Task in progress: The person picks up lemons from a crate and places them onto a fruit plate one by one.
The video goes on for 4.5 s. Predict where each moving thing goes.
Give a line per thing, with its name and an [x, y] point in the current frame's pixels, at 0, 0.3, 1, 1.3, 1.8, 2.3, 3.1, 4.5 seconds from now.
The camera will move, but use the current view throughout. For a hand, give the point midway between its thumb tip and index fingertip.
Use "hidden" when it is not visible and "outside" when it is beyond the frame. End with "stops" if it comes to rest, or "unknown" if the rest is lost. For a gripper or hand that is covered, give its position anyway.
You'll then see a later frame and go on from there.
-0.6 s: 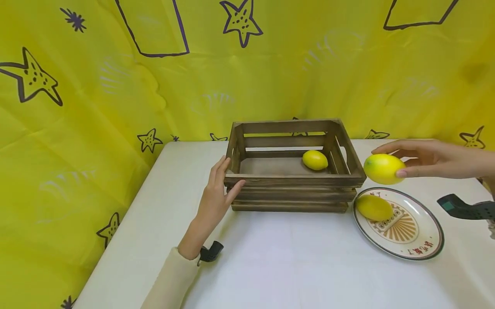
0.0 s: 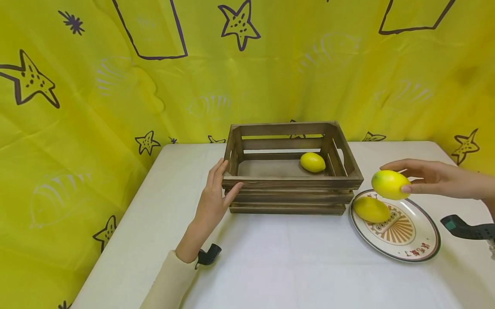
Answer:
yellow lemon with green tip: [391, 185] [393, 188] [392, 195] [390, 199] stops
right hand: [397, 179] [400, 183] [396, 191] [394, 194] [394, 194] [394, 191] [386, 170] [338, 149]

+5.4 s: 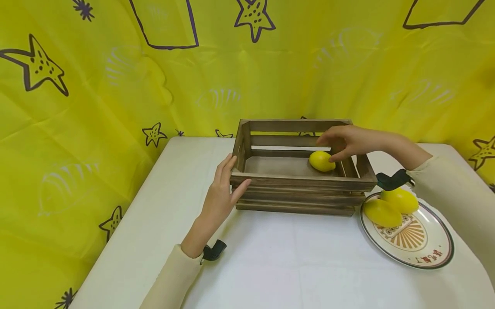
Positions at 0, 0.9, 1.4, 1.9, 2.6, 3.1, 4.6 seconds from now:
right hand: [327, 153] [322, 161] [320, 163] [324, 172] [323, 175] [315, 171] [313, 168]

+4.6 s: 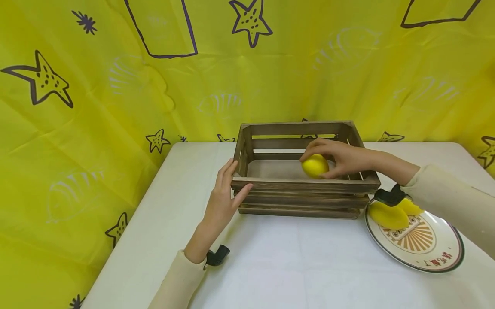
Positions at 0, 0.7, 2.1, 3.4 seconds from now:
yellow lemon: [315, 166] [323, 156] [381, 156] [424, 201]
right hand: [314, 170] [325, 158] [385, 159] [424, 200]

